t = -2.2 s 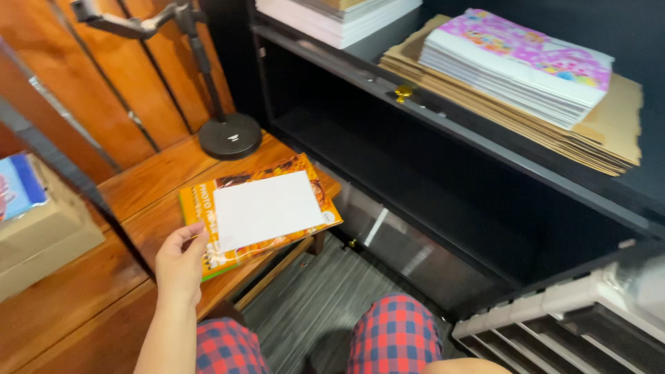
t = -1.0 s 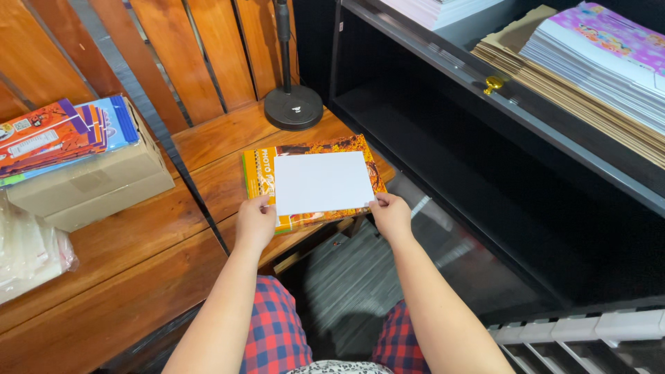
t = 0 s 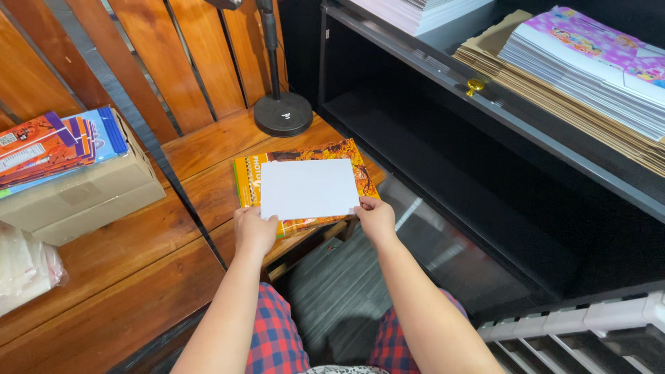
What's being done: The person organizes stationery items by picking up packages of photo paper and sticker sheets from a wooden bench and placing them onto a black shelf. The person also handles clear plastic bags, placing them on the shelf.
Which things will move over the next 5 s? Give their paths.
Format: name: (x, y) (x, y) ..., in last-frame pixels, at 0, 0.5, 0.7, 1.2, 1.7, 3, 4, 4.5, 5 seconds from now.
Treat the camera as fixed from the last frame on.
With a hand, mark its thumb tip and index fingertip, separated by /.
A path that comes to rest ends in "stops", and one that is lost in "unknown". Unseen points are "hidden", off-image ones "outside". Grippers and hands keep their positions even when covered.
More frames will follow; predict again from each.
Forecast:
white paper sheets: (309, 189) (306, 188) (303, 185) (332, 130) (488, 43) (606, 44) (597, 56) (581, 54) (581, 54)
left hand: (276, 218)/(260, 212) (270, 216)/(258, 204) (266, 206)/(251, 198) (285, 163)/(259, 154) (415, 86)/(380, 68) (523, 29)/(511, 17) (522, 35)/(505, 27) (415, 152)/(410, 136) (234, 213)/(229, 209)
right hand: (355, 209)/(362, 200) (358, 204)/(359, 196) (357, 197)/(358, 190) (408, 147)/(408, 136) (591, 99)/(607, 72) outside outside (572, 148)/(578, 145) (381, 203)/(385, 195)

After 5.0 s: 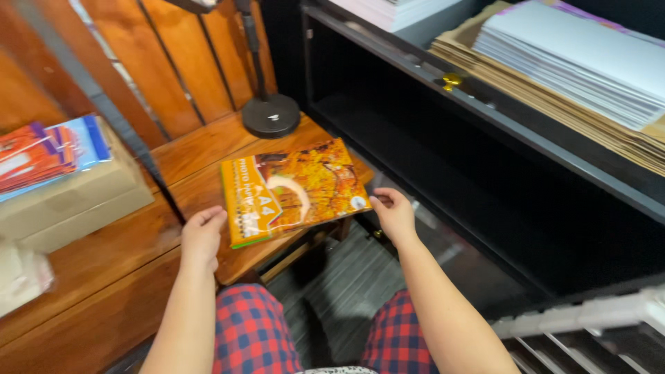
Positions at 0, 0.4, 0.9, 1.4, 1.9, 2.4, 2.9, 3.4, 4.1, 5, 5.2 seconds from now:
orange A4 photo paper pack: (296, 190) (294, 186) (294, 190) (290, 186) (294, 187) (381, 176) (494, 216) (505, 219) (515, 214) (514, 224) (514, 224)
left hand: (224, 210)/(219, 207) (242, 229)/(240, 226) (244, 233)/(241, 230) (241, 222)/(234, 224) (244, 222)/(239, 216) (316, 198)/(310, 186) (419, 199)/(415, 192) (425, 209)/(418, 212) (438, 204)/(430, 207) (430, 218)/(427, 218) (398, 237)/(396, 235)
right hand: (370, 198)/(376, 191) (365, 202)/(373, 200) (369, 204)/(373, 203) (363, 204)/(367, 208) (357, 205)/(363, 200) (436, 218)/(445, 212) (530, 282)/(538, 282) (532, 288)/(532, 290) (539, 282)/(538, 284) (520, 284)/(518, 285) (502, 272)/(501, 272)

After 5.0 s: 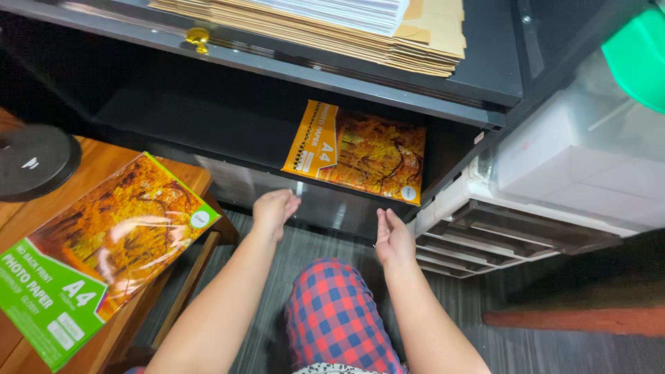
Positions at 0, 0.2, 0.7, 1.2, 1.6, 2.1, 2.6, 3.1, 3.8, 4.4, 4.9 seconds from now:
green A4 photo paper pack: (104, 255) (104, 255) (104, 255) (113, 245) (122, 244) (118, 249) (115, 249) (142, 225) (304, 159) (350, 170) (354, 159)
left hand: (289, 192)/(289, 191) (261, 233)/(261, 229) (25, 334)/(19, 334) (55, 347)/(54, 342) (52, 339)/(45, 336) (39, 342)/(38, 338) (19, 349)/(24, 338) (43, 317)/(39, 301) (223, 192)/(225, 181) (281, 182)/(279, 175) (283, 178)/(275, 173)
right hand: (390, 211)/(390, 211) (371, 209)/(371, 208) (261, 201)/(264, 193) (216, 214)/(221, 208) (220, 225)/(224, 221) (214, 239)/(222, 231) (208, 239)/(214, 232) (237, 223)/(244, 213) (380, 200)/(383, 195) (411, 220)/(412, 215) (414, 211)/(414, 213)

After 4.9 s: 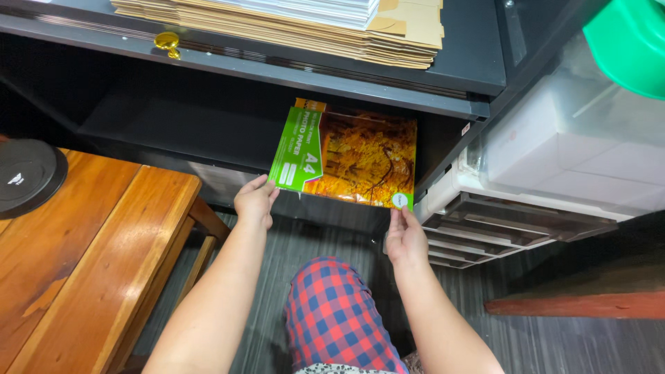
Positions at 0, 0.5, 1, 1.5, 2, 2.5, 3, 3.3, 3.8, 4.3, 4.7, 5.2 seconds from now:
green A4 photo paper pack: (345, 156) (345, 148) (346, 148) (332, 171) stops
cardboard box with pile of colorful packets: outside outside outside outside outside outside outside outside outside outside outside (1, 347)
left hand: (273, 179)/(265, 175) (276, 170)/(266, 165) (277, 169)/(270, 166) (232, 206)/(233, 203) outside outside outside outside outside outside outside outside
right hand: (407, 205)/(408, 207) (410, 196)/(407, 200) (408, 194)/(403, 202) (359, 202)/(364, 206) (275, 211)/(281, 215) outside outside outside outside outside (35, 315)/(43, 295) (80, 296)/(90, 280)

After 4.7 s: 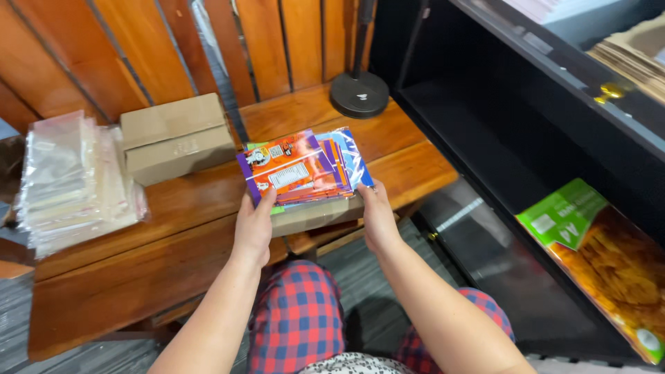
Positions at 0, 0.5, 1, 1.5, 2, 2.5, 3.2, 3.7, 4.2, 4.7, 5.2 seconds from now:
cardboard box with pile of colorful packets: (308, 182) (333, 190) (336, 193) stops
orange and purple ghost-print packet: (285, 167) (314, 175) (313, 176) (311, 176) (309, 172) (337, 148) (621, 60) outside outside outside outside
left hand: (275, 186)/(259, 178) (302, 192)/(284, 181) (297, 190)/(272, 180) (277, 199)/(275, 193) (281, 199)/(274, 191) (301, 178)/(295, 170) (544, 73)/(549, 47) outside outside outside (637, 70)/(653, 47)
right hand: (356, 186)/(357, 178) (374, 195)/(375, 189) (387, 194)/(403, 181) (347, 190)/(355, 176) (344, 195)/(353, 181) (382, 173)/(385, 163) outside outside outside outside outside

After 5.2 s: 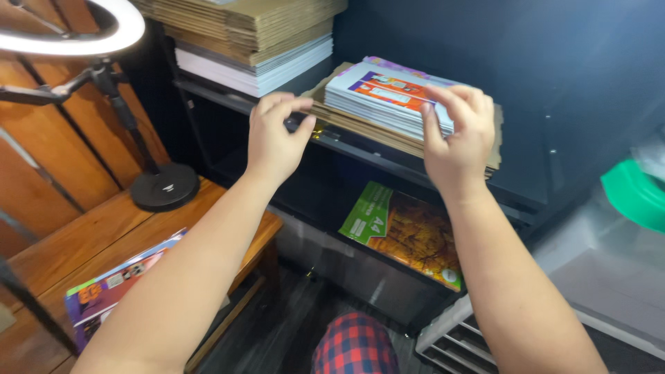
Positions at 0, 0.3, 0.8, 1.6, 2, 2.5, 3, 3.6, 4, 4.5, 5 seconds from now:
orange and purple pumpkin-print packet: (114, 294) (114, 294) (114, 294) (118, 303) (119, 303) (118, 299) (108, 304) (97, 295) (148, 213) (327, 92) (407, 75)
left hand: (311, 121)/(309, 105) (211, 222)/(209, 209) (91, 335)/(83, 322) (113, 341)/(101, 323) (115, 340)/(104, 324) (102, 338)/(78, 325) (99, 350)/(71, 329) (84, 334)/(66, 325) (131, 252)/(109, 239) (292, 116)/(277, 96) (366, 85)/(363, 78)
right hand: (426, 103)/(426, 88) (306, 179)/(299, 173) (200, 278)/(190, 270) (182, 304)/(176, 292) (182, 304)/(177, 298) (178, 305)/(172, 291) (170, 309)/(165, 300) (172, 289)/(165, 285) (217, 222)/(214, 218) (377, 123)/(378, 119) (440, 105)/(438, 97)

